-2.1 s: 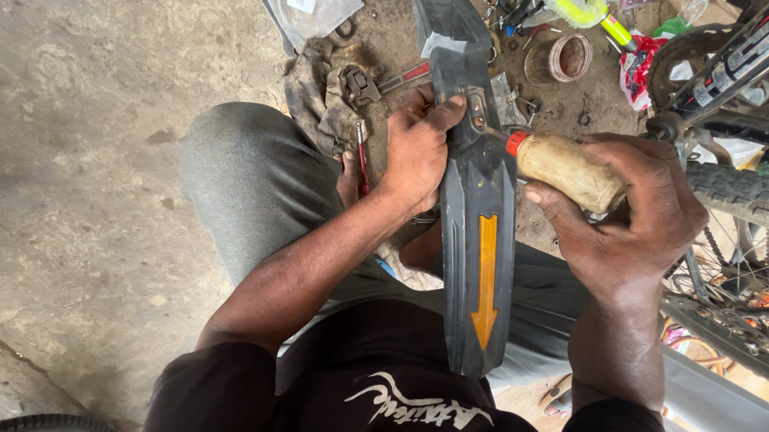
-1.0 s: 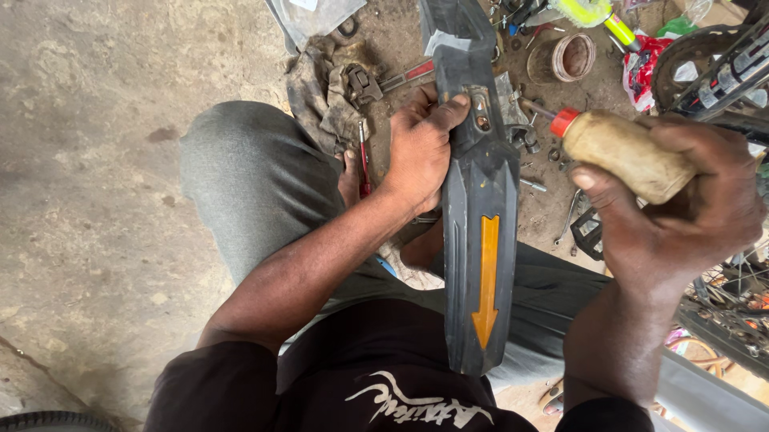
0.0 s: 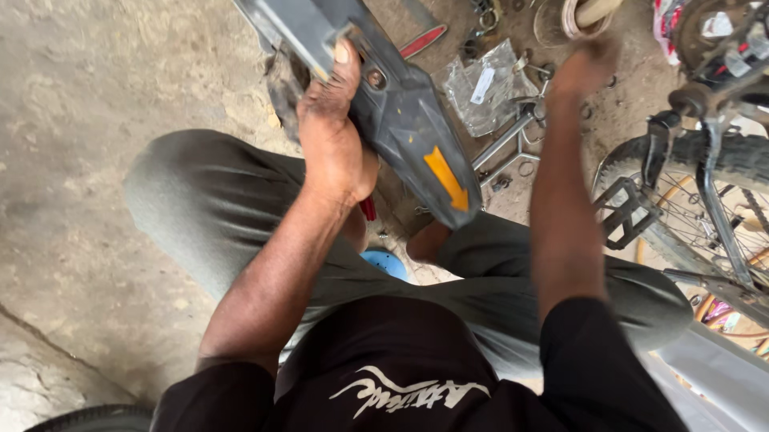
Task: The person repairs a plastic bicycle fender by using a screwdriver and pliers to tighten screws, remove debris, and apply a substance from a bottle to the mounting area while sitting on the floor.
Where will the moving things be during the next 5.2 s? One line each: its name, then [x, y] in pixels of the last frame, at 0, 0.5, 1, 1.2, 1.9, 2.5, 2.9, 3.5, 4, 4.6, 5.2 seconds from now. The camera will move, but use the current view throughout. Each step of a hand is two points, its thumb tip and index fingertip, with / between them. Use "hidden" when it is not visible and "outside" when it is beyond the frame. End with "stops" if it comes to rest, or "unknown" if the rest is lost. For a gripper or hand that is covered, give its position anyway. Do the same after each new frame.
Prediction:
gray plastic fender with orange arrow: [376, 86] [294, 57] [325, 65] [334, 72] [325, 116] [362, 132] [357, 131] [333, 121] [344, 114] [334, 113] [341, 115]
long red screwdriver: [367, 204] [347, 169] [401, 179] [466, 173] [471, 218] [513, 238] [490, 237] [487, 210] [489, 198] [486, 206] [490, 211]
left hand: [339, 54]/[366, 51] [238, 37]/[272, 39] [369, 89]/[342, 57] [378, 94]/[350, 60] [372, 141]/[346, 131] [400, 165]/[378, 141] [395, 155]/[369, 131] [375, 150]/[353, 139] [372, 148]/[354, 131] [375, 137]/[352, 129] [384, 144]/[359, 126]
right hand: [576, 36]/[602, 27] [356, 175]/[364, 162] [437, 164]/[433, 149] [492, 202]/[503, 144] [530, 295]/[536, 273] [586, 304]/[548, 276] [543, 317]/[535, 261] [567, 261]/[554, 220] [565, 256]/[549, 204] [538, 256]/[534, 193] [543, 273]/[544, 206]

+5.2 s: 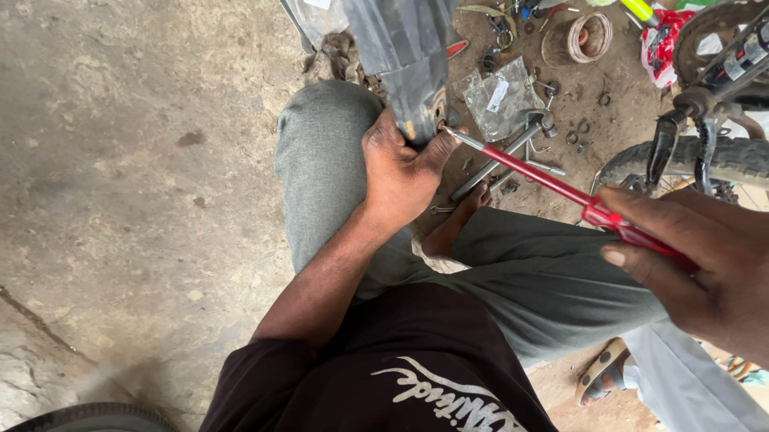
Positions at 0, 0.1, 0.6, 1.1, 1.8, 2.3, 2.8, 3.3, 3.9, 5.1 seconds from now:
gray plastic fender with orange arrow: [418, 103] [417, 105] [427, 108] [410, 105] [415, 105] [386, 99] [390, 97] [388, 100] [400, 104] [389, 137]
long red screwdriver: [567, 192] [564, 199] [557, 207] [557, 191] [552, 205] [543, 158] [543, 167] [545, 178] [539, 189] [535, 223]
left hand: [456, 133]/[435, 114] [455, 131]/[434, 114] [453, 137]/[434, 125] [443, 132]/[428, 125] [452, 135]/[431, 121] [429, 124]/[413, 116] [435, 123]/[417, 116] [433, 127]/[412, 115] [442, 127]/[418, 112] [422, 158]/[431, 140]
right hand: [609, 255]/[610, 193] [608, 258]/[610, 197] [603, 263]/[592, 215] [598, 239]/[600, 195] [595, 254]/[585, 203] [609, 212]/[580, 157] [584, 223]/[574, 155] [583, 236]/[585, 171] [575, 253]/[579, 191] [578, 276]/[564, 218]

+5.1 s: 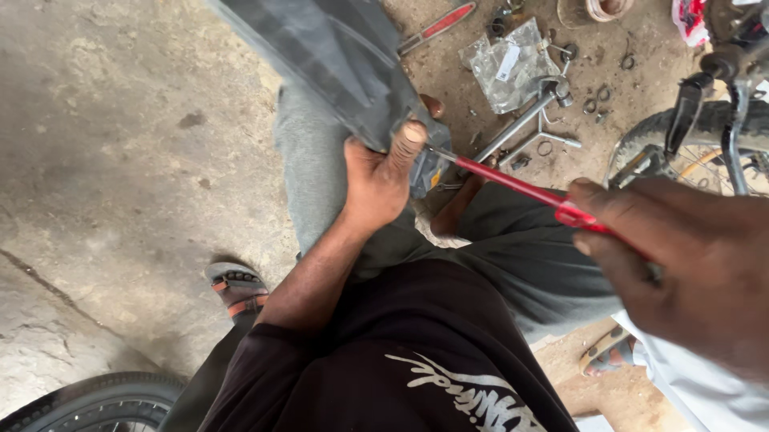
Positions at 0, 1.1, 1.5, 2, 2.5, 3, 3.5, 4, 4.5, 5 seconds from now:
gray plastic fender with orange arrow: [384, 110] [388, 116] [385, 120] [388, 121] [397, 128] [402, 112] [399, 119] [392, 119] [411, 141] [411, 136]
long red screwdriver: [541, 197] [544, 215] [531, 225] [540, 217] [568, 217] [553, 205] [545, 221] [559, 215] [558, 222] [554, 221]
left hand: [418, 131]/[430, 111] [409, 135]/[424, 102] [416, 133]/[416, 105] [413, 135]/[414, 106] [421, 134]/[439, 112] [412, 132]/[439, 108] [414, 134]/[441, 111] [406, 138]/[422, 107] [433, 158]/[440, 123] [432, 158]/[430, 124]
right hand: [587, 252]/[572, 190] [587, 285]/[569, 217] [583, 276]/[566, 226] [585, 252]/[573, 218] [602, 228]/[598, 188] [609, 254]/[584, 214] [585, 262]/[603, 206] [620, 250]/[618, 206] [613, 260]/[608, 212] [600, 254]/[597, 216]

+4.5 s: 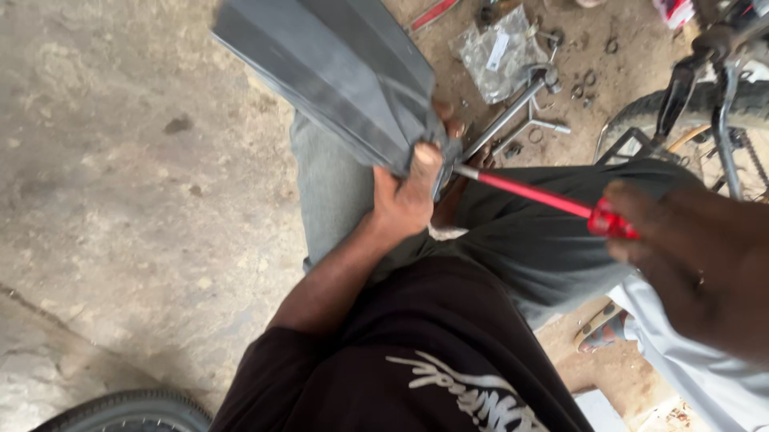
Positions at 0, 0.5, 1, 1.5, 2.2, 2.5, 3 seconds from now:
gray plastic fender with orange arrow: [406, 130] [406, 124] [398, 133] [388, 118] [386, 47] [397, 41] [428, 26]
long red screwdriver: [571, 208] [567, 206] [558, 209] [536, 202] [441, 123] [409, 145] [409, 145]
left hand: [431, 146]/[435, 109] [429, 146]/[425, 110] [423, 163]/[429, 118] [413, 141]/[419, 111] [364, 80]/[378, 26] [381, 4]/outside [391, 12]/outside
right hand: [621, 240]/[614, 191] [607, 234]/[604, 196] [617, 260]/[604, 203] [591, 220]/[555, 201] [447, 140]/[440, 122] [433, 105]/[429, 103] [453, 95]/[470, 70]

